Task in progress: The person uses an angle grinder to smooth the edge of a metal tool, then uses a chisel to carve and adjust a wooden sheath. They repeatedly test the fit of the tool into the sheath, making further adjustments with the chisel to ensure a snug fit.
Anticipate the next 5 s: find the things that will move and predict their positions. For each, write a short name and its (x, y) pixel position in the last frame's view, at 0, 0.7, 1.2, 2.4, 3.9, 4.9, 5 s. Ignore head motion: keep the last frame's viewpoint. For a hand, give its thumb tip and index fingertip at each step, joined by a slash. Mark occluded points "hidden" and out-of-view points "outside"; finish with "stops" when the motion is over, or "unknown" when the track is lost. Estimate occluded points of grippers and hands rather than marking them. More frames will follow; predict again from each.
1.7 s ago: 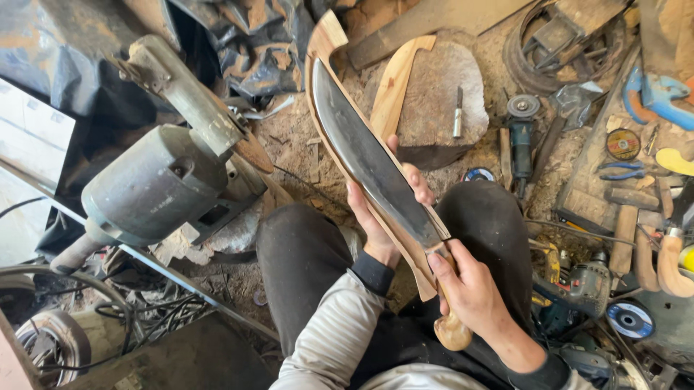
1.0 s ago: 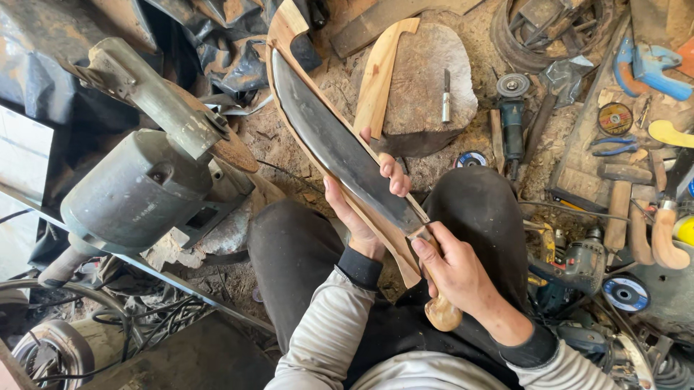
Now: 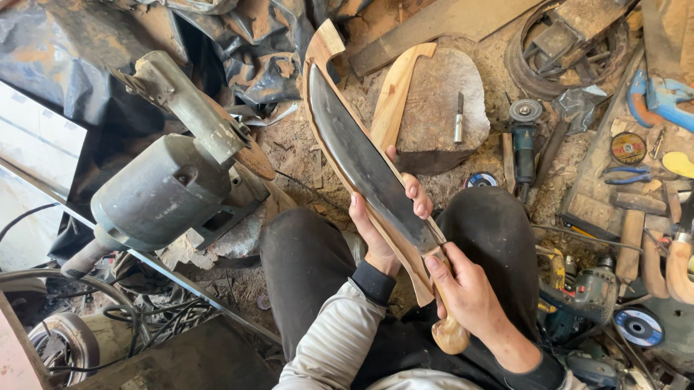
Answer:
large curved knife with wooden handle: (388, 203) (387, 201) (388, 198) (448, 242) (415, 222) (455, 123) (445, 105)
hollowed wooden sheath half: (351, 186) (353, 189) (355, 185) (361, 162) (363, 133) (340, 144) (339, 142)
left hand: (349, 194)/(391, 147) (352, 197)/(393, 151) (354, 196)/(395, 150) (377, 171)/(372, 161) (366, 131)/(372, 142) (338, 170)/(324, 171) (339, 173)/(325, 173)
right hand: (429, 259)/(426, 265) (428, 258)/(425, 266) (429, 259)/(426, 268) (547, 252)/(515, 263) (451, 297)/(457, 239) (443, 179)/(459, 167) (431, 159)/(449, 146)

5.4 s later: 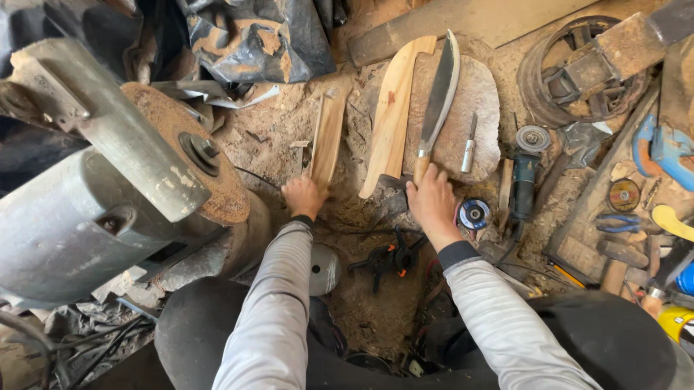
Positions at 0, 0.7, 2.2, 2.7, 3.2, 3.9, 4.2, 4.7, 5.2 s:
large curved knife with wooden handle: (434, 119) (432, 152) stops
hollowed wooden sheath half: (326, 139) (410, 171) (358, 182) (462, 278) (425, 367) outside outside outside outside
small metal chisel: (470, 143) (470, 143) (467, 150) (463, 222) (456, 332) (379, 304) (383, 318) (378, 314) (381, 307)
left hand: (331, 188)/(306, 178) (412, 291)/(388, 270) (337, 225)/(384, 236) (387, 283)/(427, 314) (320, 236)/(379, 233) (361, 242)/(383, 272) (362, 242)/(384, 272) (367, 245)/(388, 274) (371, 244)/(390, 275)
right hand: (408, 181)/(432, 164) (414, 173)/(414, 163) (444, 140)/(483, 123) (507, 174)/(507, 154) (454, 361)/(467, 346) (386, 319)/(402, 305) (385, 327)/(411, 322) (382, 330)/(404, 318) (386, 322)/(411, 310)

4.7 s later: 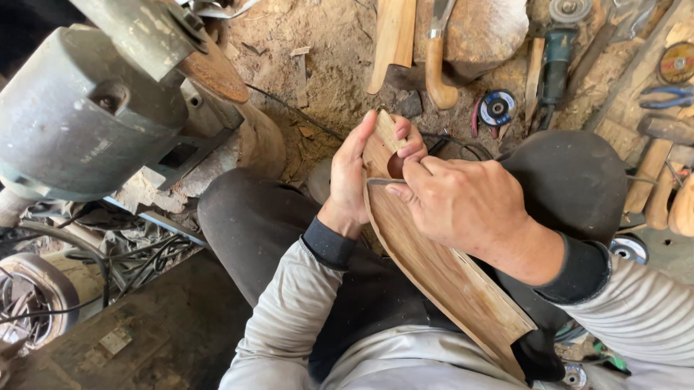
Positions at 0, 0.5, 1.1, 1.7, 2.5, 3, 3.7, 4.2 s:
hollowed wooden sheath half: (439, 265) (441, 268) (444, 275) (445, 271) (444, 273) (442, 271) (445, 271) (418, 256)
small metal chisel: (388, 182) (391, 173) (391, 190) (395, 176) (394, 187) (394, 192) (400, 175) (441, 145)
left hand: (370, 110)/(395, 137) (375, 109)/(397, 139) (379, 107)/(399, 138) (382, 113)/(400, 143) (384, 109)/(400, 140) (385, 108)/(399, 139) (386, 107)/(402, 140) (354, 95)/(376, 123)
right hand: (392, 192)/(415, 180) (395, 182)/(421, 170) (397, 196)/(420, 180) (404, 184)/(427, 172) (407, 196)/(422, 173) (399, 200)/(431, 186) (415, 184)/(429, 170) (450, 176)/(482, 178)

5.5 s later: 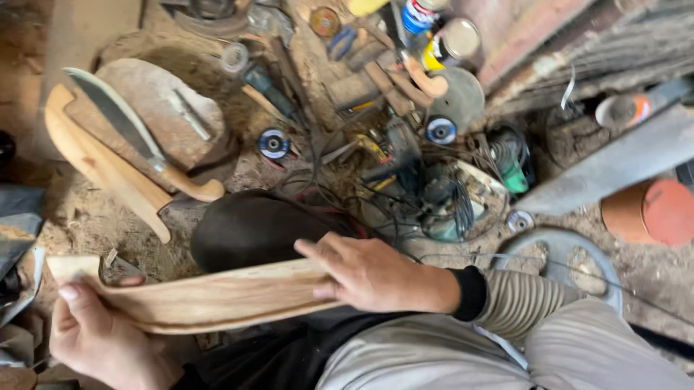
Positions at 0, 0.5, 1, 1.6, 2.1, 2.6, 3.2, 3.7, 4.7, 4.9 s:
hollowed wooden sheath half: (211, 300) (248, 195) (262, 207) (122, 147) (153, 134) (182, 143) stops
thick black power cord: hidden hidden hidden hidden hidden hidden (423, 274) (423, 274) (421, 280) (431, 294)
left hand: (69, 284)/(110, 286) (294, 230)/(293, 222) (143, 195)/(145, 190) (126, 267)/(147, 270) (179, 260)/(172, 261) (93, 348)/(100, 333) (248, 286)/(240, 286) (241, 242)/(232, 237) (276, 207)/(271, 194) (282, 202)/(276, 191)
right hand: (318, 292)/(307, 252) (350, 233)/(354, 225) (344, 216)/(345, 209) (198, 135)/(213, 131) (168, 130)/(184, 128) (156, 120)/(170, 117) (426, 237)/(424, 240) (390, 230)/(392, 228) (413, 285)/(421, 284) (428, 299)/(429, 305)

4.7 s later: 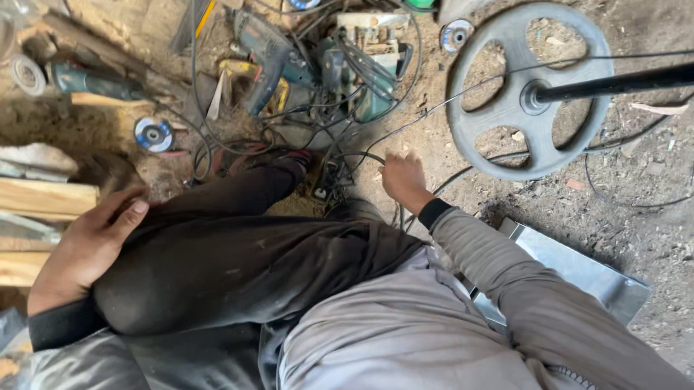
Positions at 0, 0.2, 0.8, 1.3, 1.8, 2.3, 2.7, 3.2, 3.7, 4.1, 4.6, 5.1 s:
dark round grinding disc: (309, 132) (309, 132) (309, 132) (309, 132) (309, 132) (309, 132) (309, 132) (309, 132) (310, 133) (303, 126) (286, 135) (209, 166)
thick black power cord: (380, 160) (401, 165) (406, 174) stops
left hand: (146, 204)/(143, 190) (145, 196)/(143, 184) (136, 191)/(133, 176) (107, 206)/(111, 196) (86, 255)/(91, 249) (88, 269)/(97, 263) (98, 272)/(105, 266) (134, 181)/(142, 177) (281, 149)/(285, 143) (297, 141)/(290, 134) (274, 133)/(268, 137) (191, 172)/(178, 178)
right hand: (379, 169)/(388, 161) (403, 170)/(410, 174) (350, 55)/(377, 13) (311, 140)/(308, 137) (300, 119)/(297, 115) (310, 125)/(302, 123) (323, 117)/(305, 124) (310, 116)/(282, 110) (303, 118)/(301, 118) (286, 108)/(293, 90) (270, 100)/(280, 100) (298, 111)/(302, 114)

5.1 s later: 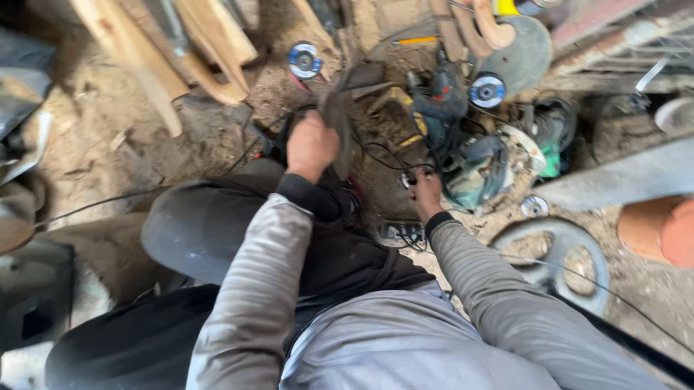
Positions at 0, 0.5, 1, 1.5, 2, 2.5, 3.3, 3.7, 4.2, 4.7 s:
dark round grinding disc: (338, 132) (318, 97) (108, 39) (233, 222) (243, 186) stops
adjustable steel wrench: (411, 180) (432, 221) (328, 200) (123, 159) (119, 161) (75, 180) (66, 196) (57, 199) (45, 207) (40, 202)
left hand: (329, 125)/(315, 118) (307, 103)/(299, 96) (89, 115)/(69, 98) (217, 205)/(208, 197) (54, 171)/(84, 151) (26, 237)/(42, 210) outside outside outside/(6, 192) (18, 223)/(28, 197)
right hand: (418, 159)/(418, 163) (453, 230)/(454, 237) (443, 105)/(412, 86) (123, 185)/(121, 175) (29, 128)/(19, 138) outside/(8, 179) outside/(9, 201) outside outside/(4, 216) outside/(46, 203)

